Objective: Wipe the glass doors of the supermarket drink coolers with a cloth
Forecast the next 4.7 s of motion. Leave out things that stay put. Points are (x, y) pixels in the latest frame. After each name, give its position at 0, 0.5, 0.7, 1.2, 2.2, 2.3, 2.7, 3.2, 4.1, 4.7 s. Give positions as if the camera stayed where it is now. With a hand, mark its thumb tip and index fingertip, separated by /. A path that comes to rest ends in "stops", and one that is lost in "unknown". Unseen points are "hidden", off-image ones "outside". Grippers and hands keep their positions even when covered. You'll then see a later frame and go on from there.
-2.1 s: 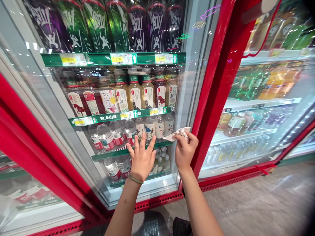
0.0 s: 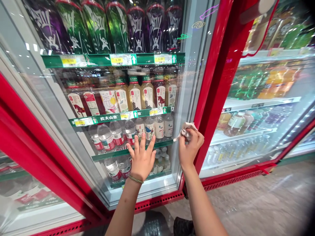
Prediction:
crumpled white cloth: (187, 130) (180, 136) (180, 133) (179, 138) (174, 136) (176, 138) (179, 137) (178, 136) (165, 136) (163, 141)
right hand: (182, 137)/(184, 131) (179, 140)/(179, 135) (177, 139)/(178, 134) (175, 142)/(176, 136) (172, 143)/(172, 137) (173, 143)/(173, 138) (176, 142)/(177, 136) (179, 139)/(179, 133) (167, 142)/(166, 137) (163, 143)/(163, 140)

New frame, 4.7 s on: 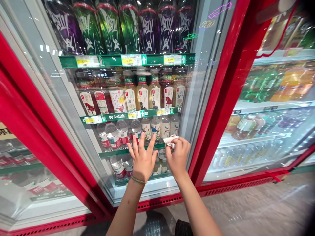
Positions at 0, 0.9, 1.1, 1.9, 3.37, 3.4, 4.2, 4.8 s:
crumpled white cloth: (170, 141) (160, 139) (164, 142) (160, 142) (150, 143) (150, 143) (152, 145) (141, 147)
left hand: (156, 150)/(154, 136) (145, 148)/(147, 137) (142, 147)/(145, 138) (135, 148)/(136, 140) (131, 148)/(134, 140) (131, 148)/(134, 140) (127, 148)/(130, 140) (127, 148)/(130, 140)
right hand: (171, 143)/(171, 140) (163, 144)/(162, 138) (163, 145)/(163, 140) (160, 145)/(158, 141) (151, 148)/(147, 143) (152, 148)/(148, 144) (154, 147)/(151, 145) (149, 149)/(143, 145)

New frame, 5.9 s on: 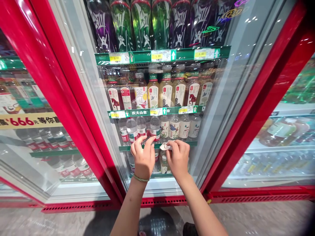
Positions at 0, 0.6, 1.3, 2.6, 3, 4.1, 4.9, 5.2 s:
crumpled white cloth: (166, 146) (163, 141) (156, 147) (163, 142) (166, 142) (158, 142) (154, 145) (151, 145)
left hand: (151, 145)/(154, 137) (148, 146)/(151, 138) (145, 145)/(147, 137) (138, 146)/(140, 138) stops
right hand: (170, 146)/(168, 143) (168, 147)/(164, 141) (162, 149)/(159, 144) (158, 150)/(156, 144) (158, 149)/(157, 145) (160, 149)/(155, 148) (159, 149)/(154, 143) (156, 150)/(149, 147)

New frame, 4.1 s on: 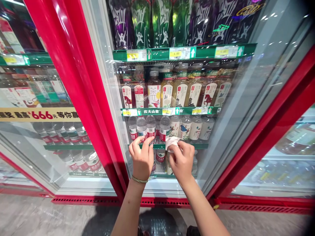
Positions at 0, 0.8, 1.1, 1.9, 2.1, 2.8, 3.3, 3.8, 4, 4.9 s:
crumpled white cloth: (172, 142) (167, 145) (164, 144) (163, 147) (173, 141) (172, 142) (158, 146) (165, 141) (157, 146) (158, 144)
left hand: (151, 145)/(153, 137) (150, 145)/(152, 138) (150, 146)/(152, 138) (150, 146)/(152, 138) (150, 146)/(152, 138) (148, 147)/(150, 139) (146, 147)/(148, 139) (144, 147)/(145, 139) (143, 147)/(145, 139) (141, 146)/(143, 139)
right hand: (174, 149)/(169, 148) (172, 149)/(167, 143) (169, 150)/(162, 147) (168, 150)/(165, 143) (172, 148)/(168, 140) (172, 148)/(167, 141) (166, 149)/(159, 142) (167, 148)/(161, 139) (164, 150)/(156, 142) (163, 151)/(156, 142)

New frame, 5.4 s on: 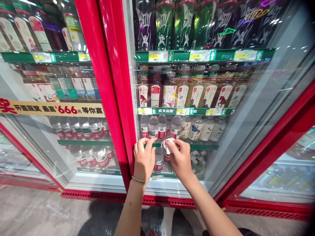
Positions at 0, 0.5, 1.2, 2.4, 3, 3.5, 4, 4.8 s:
crumpled white cloth: (168, 145) (164, 141) (155, 141) (146, 143) (142, 150) (152, 147) (155, 152) (168, 147)
left hand: (152, 147)/(155, 139) (148, 146)/(151, 138) (145, 146)/(148, 137) (132, 145)/(135, 141) (132, 146)/(135, 141) (136, 147)/(139, 141) (142, 148)/(146, 142) (153, 147)/(157, 142)
right hand: (173, 148)/(165, 140) (169, 146)/(161, 139) (162, 145)/(153, 139) (149, 146)/(141, 140) (145, 152)/(140, 147) (155, 153)/(148, 146) (160, 154)/(152, 149) (171, 151)/(164, 147)

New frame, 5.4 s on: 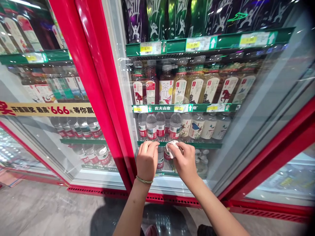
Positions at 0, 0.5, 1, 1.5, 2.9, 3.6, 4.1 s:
crumpled white cloth: (172, 147) (180, 149) (183, 151) (191, 149) (200, 150) (214, 149) (214, 154)
left hand: (156, 147)/(159, 143) (164, 148)/(168, 144) (168, 148)/(171, 145) (173, 149)/(178, 145) (185, 149)/(190, 146) (192, 150)/(198, 147) (198, 151)/(203, 148)
right hand: (178, 152)/(168, 147) (182, 153)/(175, 147) (188, 153)/(182, 148) (194, 153)/(189, 147) (204, 155)/(197, 149) (215, 155)/(210, 148) (220, 156)/(215, 149)

